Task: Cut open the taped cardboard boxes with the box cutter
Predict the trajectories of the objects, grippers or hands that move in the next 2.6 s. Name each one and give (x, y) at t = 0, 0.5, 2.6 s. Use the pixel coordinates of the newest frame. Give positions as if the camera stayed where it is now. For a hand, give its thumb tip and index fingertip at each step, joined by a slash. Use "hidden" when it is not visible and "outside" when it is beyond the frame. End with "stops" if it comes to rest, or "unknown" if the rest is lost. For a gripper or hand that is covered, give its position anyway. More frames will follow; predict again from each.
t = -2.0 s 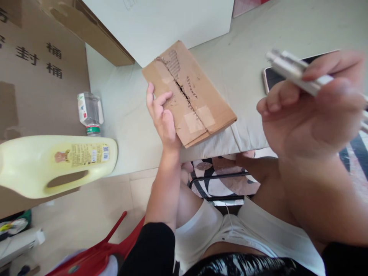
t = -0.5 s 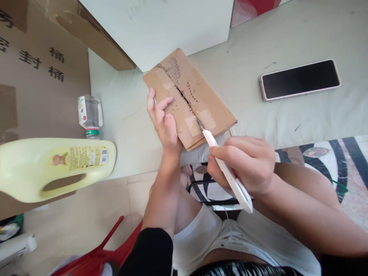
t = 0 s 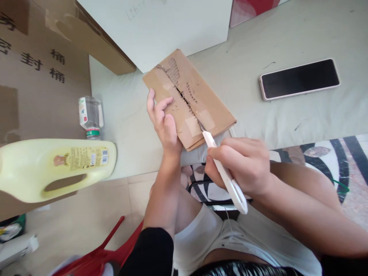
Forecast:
white box cutter: (224, 170) (236, 185) (230, 116)
left hand: (166, 115)/(172, 102) (167, 115)/(172, 101) (151, 119)/(155, 115)
right hand: (219, 154)/(223, 170) (217, 161)/(230, 181) (217, 132)/(213, 115)

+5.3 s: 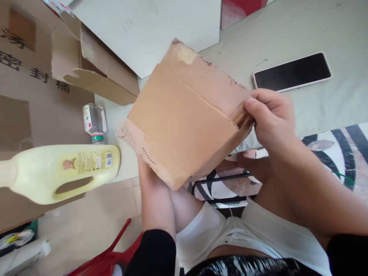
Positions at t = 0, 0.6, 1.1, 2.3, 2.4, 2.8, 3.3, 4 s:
small taped cardboard box: (185, 117) (192, 127) (205, 145) (188, 96) (193, 87) outside outside hidden
left hand: (146, 138)/(155, 134) (142, 127)/(151, 127) (166, 128)/(171, 131) (135, 115)/(146, 110) (134, 113)/(149, 108) (130, 114)/(149, 113) (139, 105)/(157, 111) (112, 125)/(124, 127)
right hand: (244, 103)/(244, 114) (242, 100)/(237, 98) (232, 115)/(235, 118) (214, 132)/(226, 134) (223, 130)/(235, 131) outside outside (159, 86)/(152, 82)

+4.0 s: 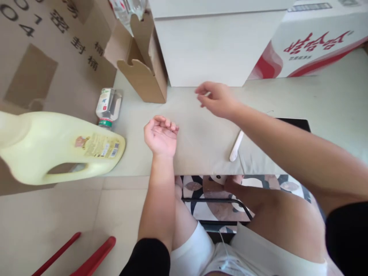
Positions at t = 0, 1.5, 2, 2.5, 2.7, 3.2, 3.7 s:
taped cardboard box with scribbles: (141, 61) (207, 126) (208, 132) stops
left hand: (151, 116)/(162, 122) (176, 114)/(178, 120) (187, 119)/(185, 106) (190, 123)/(185, 106) (190, 122)/(190, 111) (186, 122)/(190, 111) (179, 123)/(185, 112)
right hand: (200, 100)/(195, 95) (252, 140)/(266, 118) (258, 147)/(245, 136) (256, 147)/(246, 133) (256, 143)/(243, 132) (252, 144)/(242, 134) (265, 138)/(256, 120)

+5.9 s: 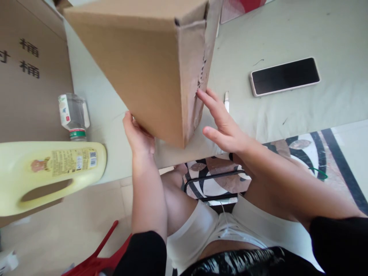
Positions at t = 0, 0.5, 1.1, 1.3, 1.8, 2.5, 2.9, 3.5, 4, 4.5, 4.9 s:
white box cutter: (227, 109) (227, 109) (227, 109) (227, 109) (225, 121) (235, 79) (262, 100) (211, 141) (218, 126) (220, 125) (227, 127)
taped cardboard box with scribbles: (158, 65) (179, 67) (172, 88) (171, 88) (165, 84) (169, 83) stops
right hand: (202, 133)/(189, 95) (209, 126)/(195, 98) (199, 135)/(189, 109) (199, 132)/(195, 102) (220, 119)/(220, 99) (236, 82)/(230, 76) (236, 89)/(231, 90) (199, 130)/(197, 132) (193, 122)/(200, 119) (192, 122)/(200, 118) (197, 120)/(205, 120)

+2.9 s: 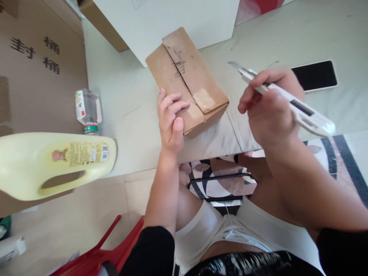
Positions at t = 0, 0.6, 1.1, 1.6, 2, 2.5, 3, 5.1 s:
white box cutter: (285, 100) (227, 138) (235, 124) (237, 123) (244, 125) (251, 124) (256, 128) (230, 116)
taped cardboard box with scribbles: (187, 82) (187, 82) (187, 80) (187, 81) (187, 81) (187, 81) (188, 81) (187, 96)
right hand: (260, 88)/(251, 89) (214, 128)/(213, 130) (209, 120)/(216, 117) (208, 120)/(215, 116) (214, 118)/(221, 118) (219, 116)/(225, 119) (223, 119)/(228, 122) (226, 121)/(226, 110)

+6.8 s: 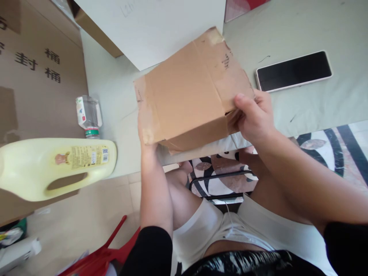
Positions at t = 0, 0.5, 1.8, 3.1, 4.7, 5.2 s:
taped cardboard box with scribbles: (193, 92) (181, 102) (162, 78) outside hidden hidden
narrow brown cardboard box: (97, 32) (97, 32) (97, 32) (97, 32) (77, 65) (145, 114)
left hand: (148, 113)/(150, 110) (124, 124)/(146, 119) (128, 111)/(138, 99) (132, 99)/(147, 99) (89, 136)/(96, 135) (85, 127)/(96, 115)
right hand: (236, 96)/(236, 110) (241, 94)/(234, 113) (215, 106)/(216, 106) outside (95, 80)/(82, 77) (209, 139)/(200, 147)

